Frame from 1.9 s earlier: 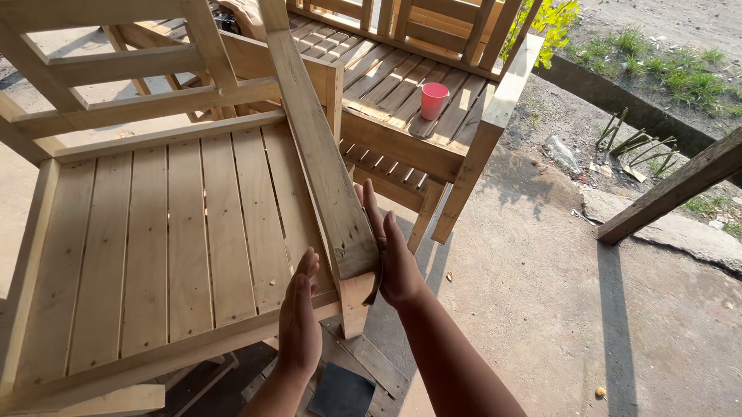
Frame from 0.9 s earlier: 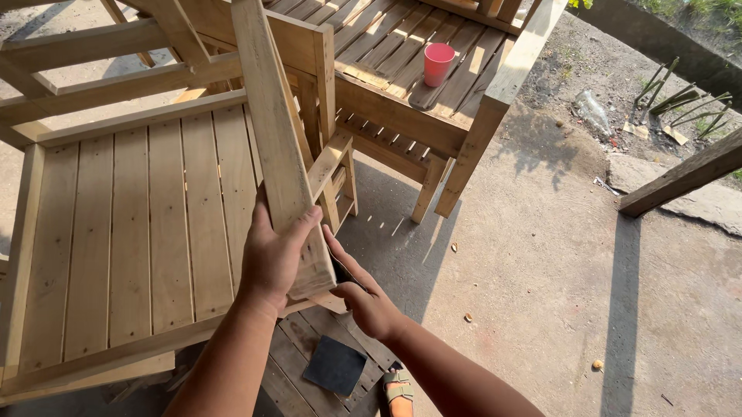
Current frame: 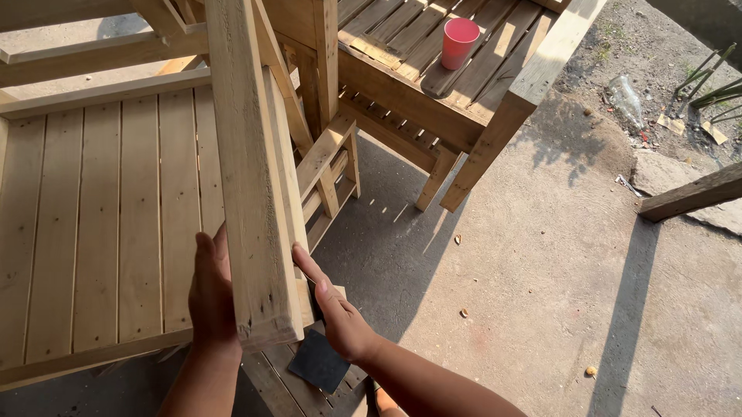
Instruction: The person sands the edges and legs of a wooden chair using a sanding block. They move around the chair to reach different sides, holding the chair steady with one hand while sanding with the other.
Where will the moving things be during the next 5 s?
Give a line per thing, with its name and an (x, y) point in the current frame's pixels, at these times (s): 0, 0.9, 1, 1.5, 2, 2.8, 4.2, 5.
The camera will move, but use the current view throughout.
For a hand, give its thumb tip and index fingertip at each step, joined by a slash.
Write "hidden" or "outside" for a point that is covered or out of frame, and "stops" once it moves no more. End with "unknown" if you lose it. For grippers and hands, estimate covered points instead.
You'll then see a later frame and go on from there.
dark folded sandpaper piece: hidden (299, 178) (298, 170) hidden hidden hidden (335, 294) (330, 297)
left hand: (212, 240)/(241, 223) (270, 300)/(248, 266) (273, 299)/(250, 264) (282, 289)/(264, 265) (280, 294)/(261, 264) (297, 282)/(265, 247) unknown
right hand: (321, 279)/(299, 251) (275, 228)/(267, 192) (278, 227)/(271, 191) (278, 222)/(281, 171) (280, 198)/(285, 161) (342, 288)/(332, 284) (341, 333)/(331, 296) (339, 325)/(328, 306)

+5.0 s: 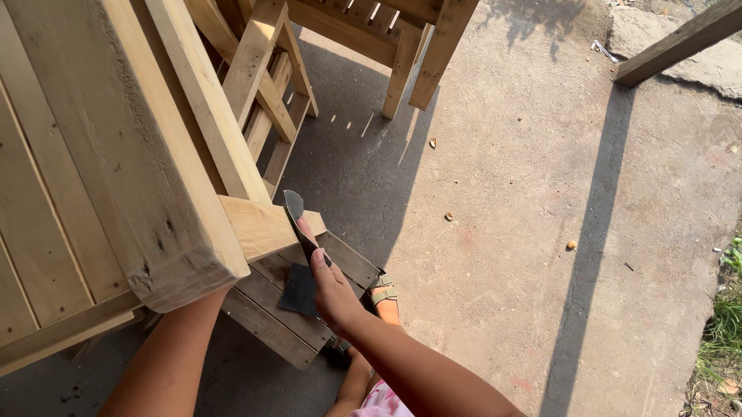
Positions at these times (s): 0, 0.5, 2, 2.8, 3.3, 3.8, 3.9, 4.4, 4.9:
dark folded sandpaper piece: (300, 224) (287, 205) (237, 151) (245, 132) (246, 165) (273, 197) (275, 201) (278, 195) (278, 204)
left hand: (250, 223)/(213, 190) (256, 224)/(215, 187) (265, 226)/(209, 175) (270, 208)/(176, 155) (252, 209)/(195, 166) (234, 209)/(198, 174) (234, 211)/(196, 178) (231, 215)/(205, 190) (243, 217)/(173, 175)
right hand: (317, 251)/(301, 234) (302, 232)/(290, 210) (256, 174)/(241, 187) (254, 147)/(225, 159) (260, 182)/(237, 175) (281, 224)/(270, 195) (285, 231)/(273, 203) (287, 222)/(278, 203) (287, 224)/(279, 205)

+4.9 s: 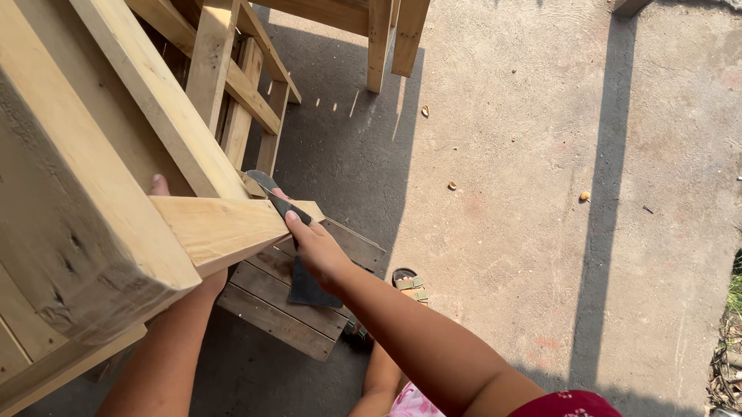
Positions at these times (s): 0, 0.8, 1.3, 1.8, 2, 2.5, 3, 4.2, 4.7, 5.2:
dark folded sandpaper piece: (276, 196) (278, 213) (294, 214) (289, 208) (288, 195) (291, 203) (304, 208) (318, 221) (321, 224) (315, 218)
left hand: (240, 214)/(159, 182) (221, 229)/(146, 195) (203, 219)/(145, 187) (284, 301)/(252, 286) (307, 270)/(271, 234) (306, 275)/(284, 238) (312, 283)/(288, 255) (325, 275)/(289, 249) stops
right hand: (288, 216)/(277, 198) (286, 239)/(275, 216) (299, 238)/(288, 214) (296, 231)/(286, 211) (291, 202)/(281, 190) (295, 207)/(286, 209) (309, 215)/(302, 214) (322, 235)/(316, 223) (323, 235)/(317, 223) (318, 227)/(312, 221)

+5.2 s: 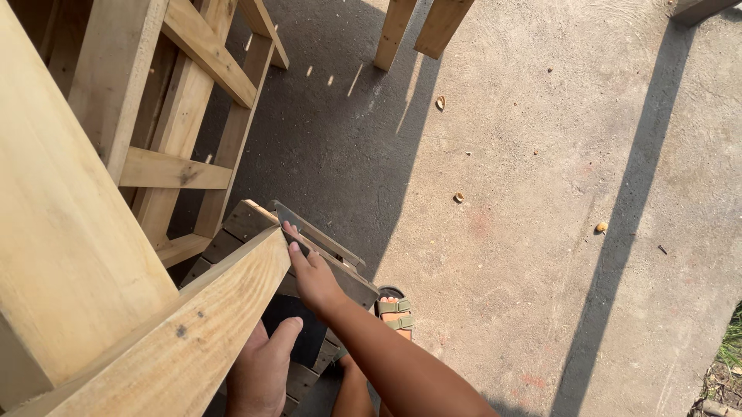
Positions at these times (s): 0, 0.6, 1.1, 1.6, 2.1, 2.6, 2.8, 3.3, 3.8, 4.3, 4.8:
dark folded sandpaper piece: (290, 229) (277, 246) (180, 258) (152, 238) (203, 235) (215, 224) (209, 234) outside (37, 205) (204, 216) (218, 185)
left hand: (298, 324)/(248, 279) (264, 319)/(247, 272) (227, 301)/(212, 255) (233, 287)/(230, 250) (231, 309)/(232, 252) (252, 318)/(232, 251) (240, 316)/(222, 251) (235, 305)/(243, 252) outside outside outside
right hand: (292, 243)/(285, 230) (289, 290)/(276, 259) (231, 335)/(201, 286) (212, 311)/(178, 258) (235, 293)/(210, 236) (250, 286)/(228, 237) (248, 288)/(222, 232) outside (21, 285)/outside (201, 251)/(170, 177) (228, 227)/(196, 177)

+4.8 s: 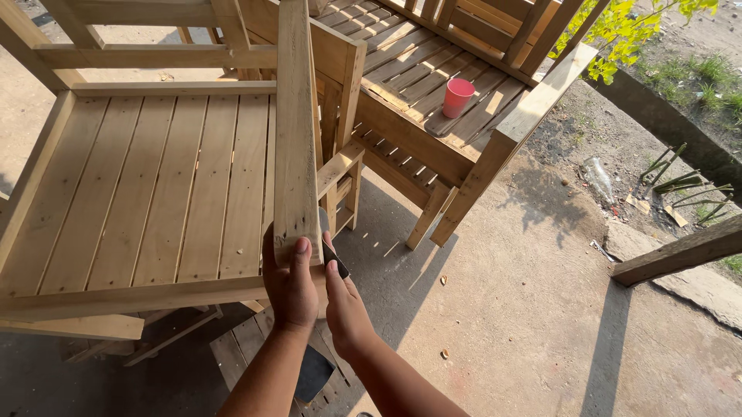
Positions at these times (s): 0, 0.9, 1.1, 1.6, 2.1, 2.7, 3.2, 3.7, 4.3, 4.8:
dark folded sandpaper piece: (334, 258) (342, 265) (344, 284) (345, 291) (344, 306) (330, 303) (324, 311) (330, 319) (338, 301) (374, 283)
left hand: (301, 239)/(285, 214) (307, 277)/(303, 255) (303, 274)/(307, 256) (318, 272)/(309, 255) (339, 290)/(311, 254) (321, 318)/(298, 277) (301, 315)/(284, 283) (250, 308)/(249, 284) (300, 304)/(285, 280) (340, 288)/(313, 245)
right hand: (333, 273)/(323, 255) (342, 273)/(328, 263) (340, 285)/(334, 289) (341, 287)/(333, 291) (339, 297)/(325, 311) (331, 317)/(327, 305) (328, 331)/(320, 320) (329, 323)/(322, 331) (337, 312)/(314, 317) (357, 275)/(344, 264)

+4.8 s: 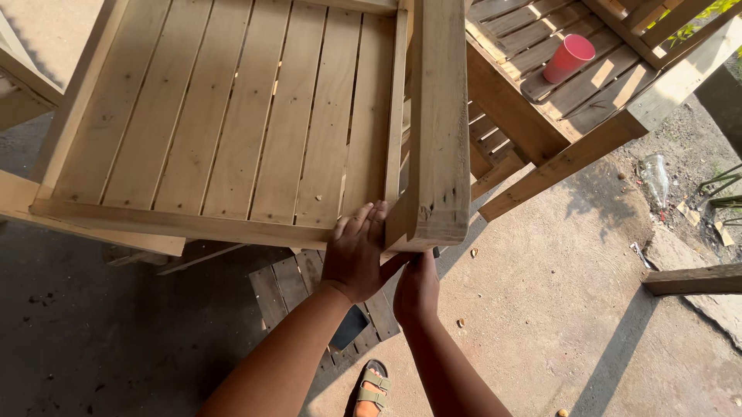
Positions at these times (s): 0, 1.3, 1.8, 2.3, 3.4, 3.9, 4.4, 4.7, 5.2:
dark folded sandpaper piece: (435, 251) (307, 235) (347, 245) (211, 231) hidden (351, 227) (389, 229) (413, 231) (393, 234)
left hand: (406, 253)/(385, 201) (308, 252)/(316, 203) (341, 248)/(354, 212) (201, 222)/(227, 222) (251, 246)/(280, 247) (350, 231)/(374, 193) (416, 195)/(440, 198) (416, 182)/(440, 191) (402, 199)/(421, 211)
right hand: (419, 240)/(403, 225) (350, 278)/(379, 247) (339, 283)/(377, 250) (305, 288)/(347, 257) (313, 306)/(356, 291) (382, 292)/(434, 286) (463, 231)/(477, 211) (468, 243)/(459, 219) (478, 296)/(458, 256)

